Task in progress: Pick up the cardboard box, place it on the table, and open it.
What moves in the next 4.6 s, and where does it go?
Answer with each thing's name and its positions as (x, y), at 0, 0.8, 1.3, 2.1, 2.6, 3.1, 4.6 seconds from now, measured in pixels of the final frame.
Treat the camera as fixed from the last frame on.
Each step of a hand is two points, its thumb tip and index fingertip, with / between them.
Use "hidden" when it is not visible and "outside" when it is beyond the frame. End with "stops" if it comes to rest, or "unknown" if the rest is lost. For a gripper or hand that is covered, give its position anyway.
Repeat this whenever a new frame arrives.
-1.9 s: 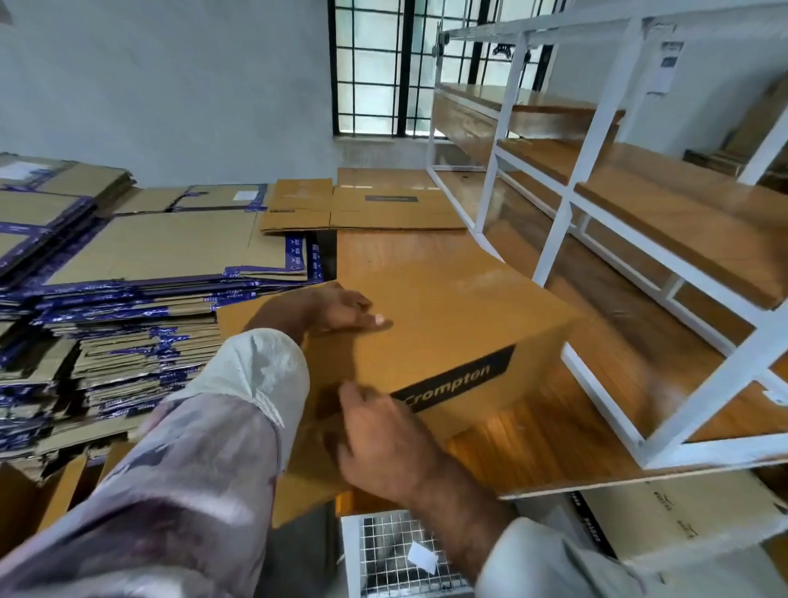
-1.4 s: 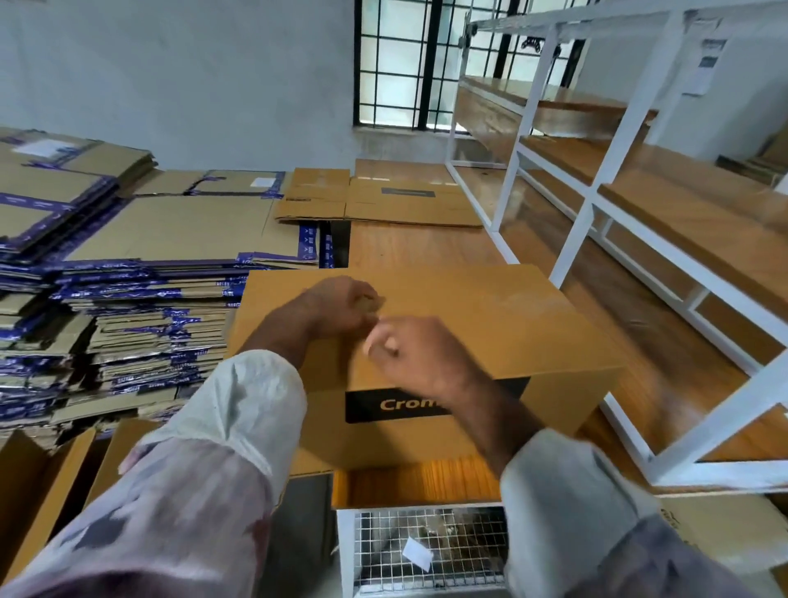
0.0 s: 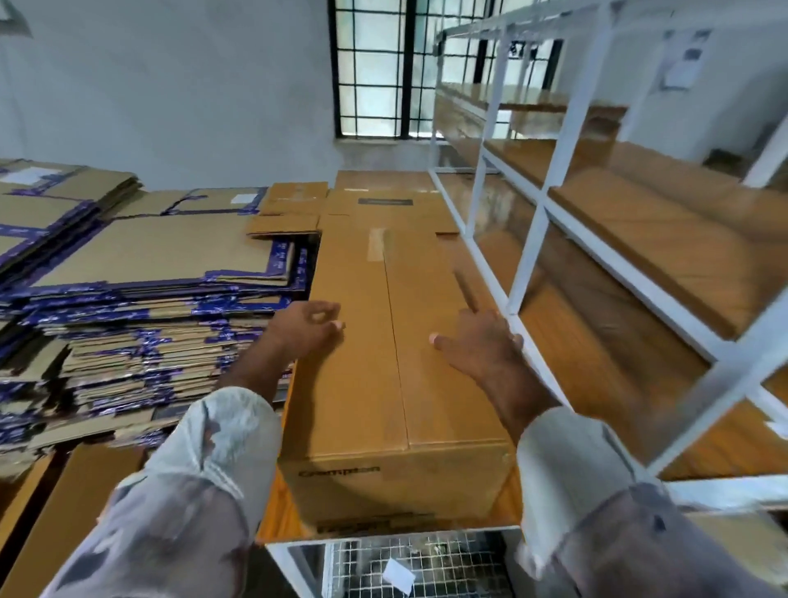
brown Crompton cardboard box: (394, 364) (379, 346) (373, 332) (363, 348) (367, 326) (371, 324) (426, 316)
left hand: (340, 323)/(338, 309) (375, 353)/(379, 335) (373, 352)/(378, 334) (396, 408)/(383, 339) (392, 368)/(402, 324) (388, 373)/(398, 330) (386, 426)/(373, 337)
right hand: (431, 334)/(457, 317) (392, 352)/(382, 336) (385, 355)/(384, 354) (393, 352)/(395, 347) (406, 397)/(409, 388) (384, 471)/(388, 450) (513, 326)/(527, 319)

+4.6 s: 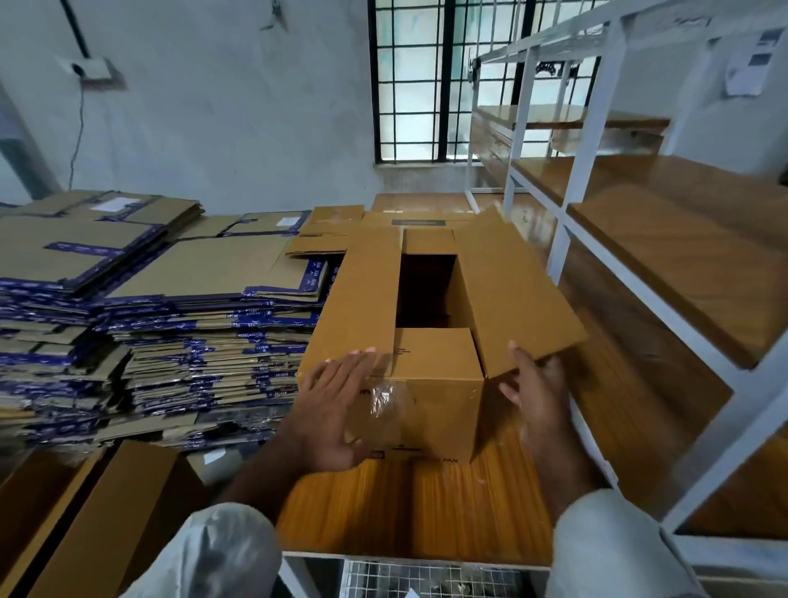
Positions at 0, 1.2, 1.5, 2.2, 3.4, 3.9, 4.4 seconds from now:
brown Crompton cardboard box: (425, 333) (381, 322) (367, 315) (360, 319) (321, 337) (348, 326) (339, 331)
left hand: (377, 442)/(370, 352) (226, 330)/(227, 353) (229, 293)/(226, 303) (358, 383)/(367, 377) (338, 374)/(317, 373) (340, 358)/(315, 363) (318, 363)/(286, 374)
right hand: (516, 347)/(534, 341) (393, 332)/(414, 317) (379, 279)/(399, 289) (356, 399)/(370, 386) (367, 335)/(399, 325) (478, 286)/(495, 266) (469, 282)/(475, 277)

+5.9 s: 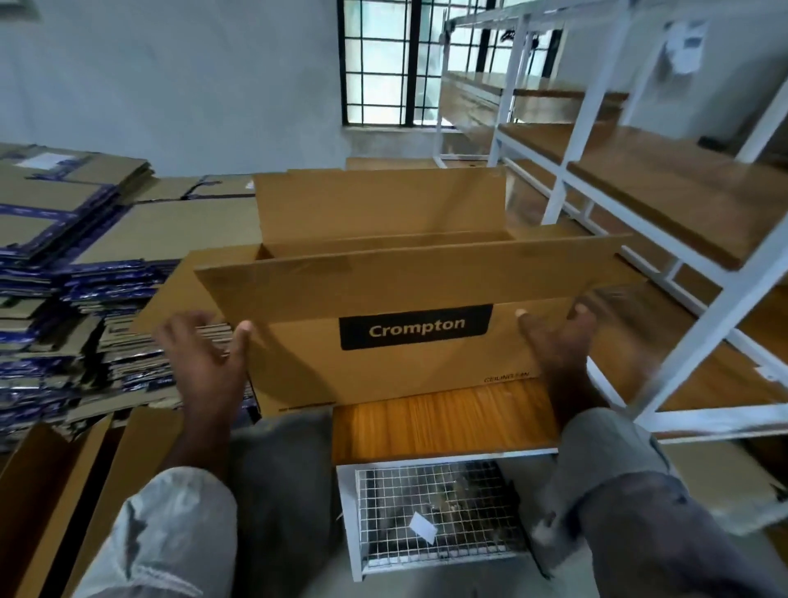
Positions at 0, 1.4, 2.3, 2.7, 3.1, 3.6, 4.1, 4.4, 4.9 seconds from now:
brown Crompton cardboard box: (400, 302) (412, 275) (417, 276) (420, 277) (411, 279) (416, 279) (429, 263) (422, 274) (407, 274)
left hand: (250, 322)/(214, 317) (286, 276)/(268, 243) (424, 344)/(423, 254) (434, 231)/(420, 229) (411, 221)/(397, 209) (419, 242)/(414, 234) (410, 271)/(404, 248) (309, 311)/(248, 326) (228, 315)/(224, 315)
right hand: (509, 306)/(570, 302) (505, 252)/(515, 229) (468, 326)/(472, 318) (451, 324)/(459, 299) (450, 308)/(475, 275) (546, 273)/(563, 262) (432, 279)/(422, 252) (434, 256)/(428, 243) (436, 259)/(433, 242)

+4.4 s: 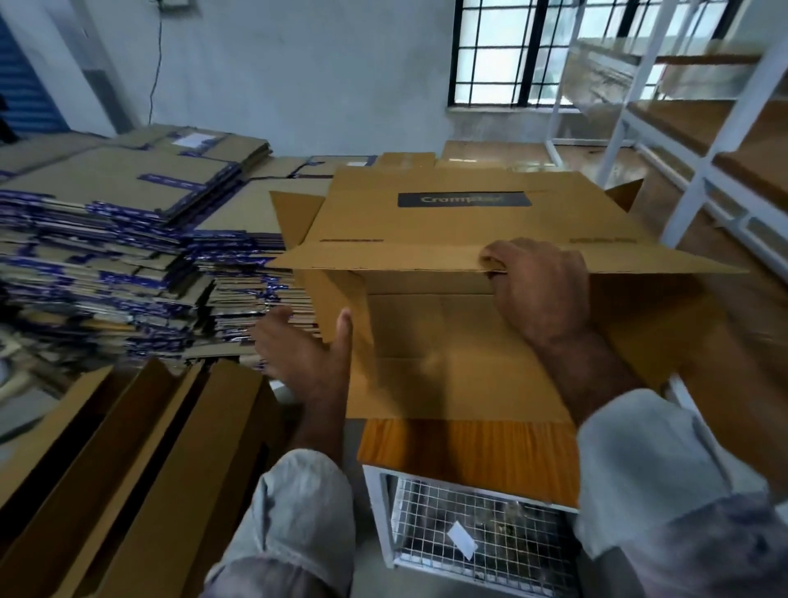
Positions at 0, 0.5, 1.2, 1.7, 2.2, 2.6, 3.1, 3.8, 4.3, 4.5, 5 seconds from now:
brown Crompton cardboard box: (474, 284) (443, 279) (374, 281) (341, 312) (358, 330) (361, 324) (355, 340) (275, 406) (275, 406) (298, 380) (289, 418)
left hand: (347, 307)/(287, 314) (276, 298)/(276, 298) (216, 230)/(213, 202) (318, 364)/(346, 342) (318, 412)/(341, 381) (253, 364)/(217, 356) (220, 408)/(218, 404) (153, 474)/(151, 455) (90, 481)/(103, 470) (4, 527)/(101, 493) (241, 437)/(214, 432)
right hand: (491, 266)/(488, 248) (492, 269)/(493, 249) (457, 311)/(464, 271) (407, 374)/(424, 349) (391, 414)/(420, 377) (389, 406)/(422, 378) (435, 404)/(453, 375) (463, 413)/(471, 434) (418, 403)/(413, 406) (393, 407)/(390, 408) (445, 435)/(457, 431)

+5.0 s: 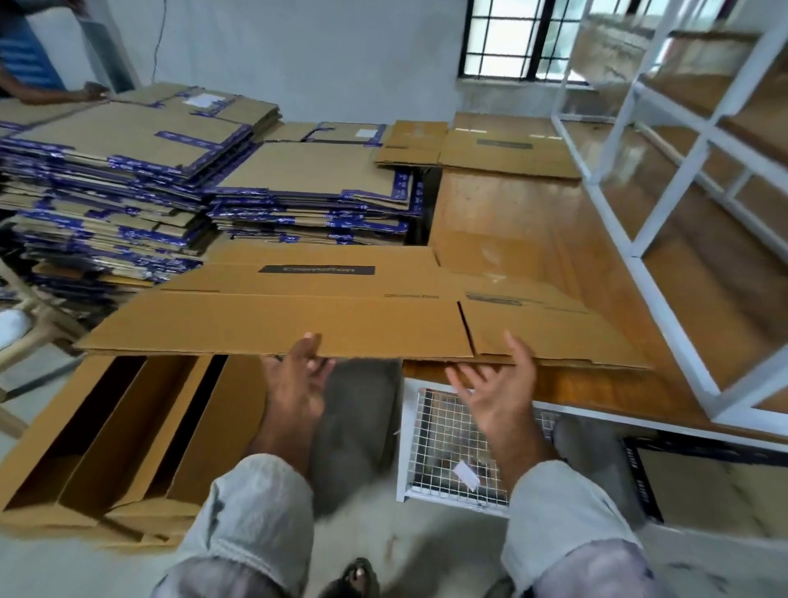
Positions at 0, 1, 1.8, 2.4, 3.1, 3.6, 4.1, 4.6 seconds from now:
brown Crompton cardboard box: (376, 308) (390, 135) (456, 104) (473, 160) (471, 142) stops
left hand: (317, 339)/(285, 341) (336, 116)/(321, 117) (427, 90)/(423, 89) (438, 153)/(437, 159) (432, 146)/(428, 151) (408, 134)/(407, 140) (375, 162)/(375, 158) (372, 220)/(375, 210)
right hand: (493, 333)/(496, 338) (436, 124)/(472, 157) (498, 88)/(509, 105) (511, 164)/(519, 171) (483, 152)/(485, 157) (434, 142)/(447, 139) (401, 167)/(427, 158) (389, 238)/(425, 209)

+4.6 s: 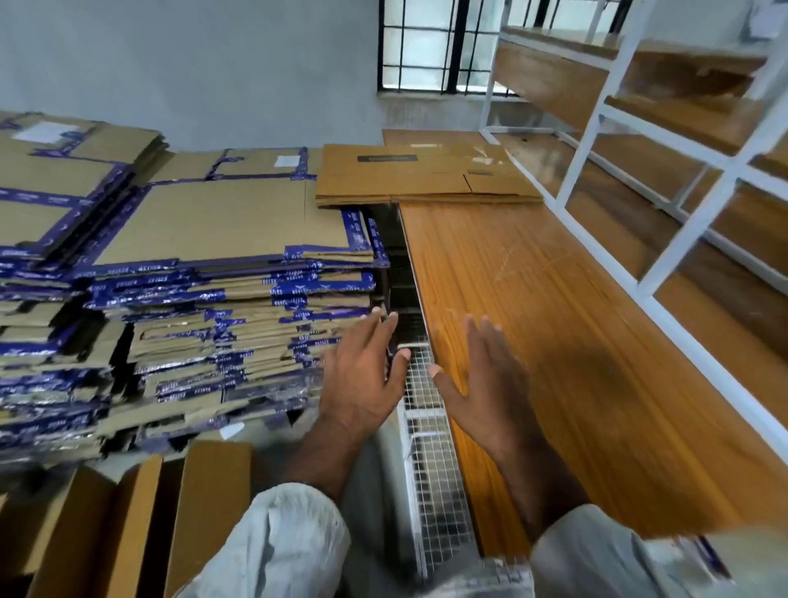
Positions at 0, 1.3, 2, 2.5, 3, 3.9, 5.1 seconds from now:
brown Crompton cardboard box: (185, 512) (185, 512) outside (204, 584) (205, 557) (492, 336) (539, 333)
left hand: (406, 348)/(392, 317) outside outside outside outside outside/(365, 530) (686, 436)/(635, 397)
right hand: (432, 366)/(471, 312) outside outside outside outside outside outside

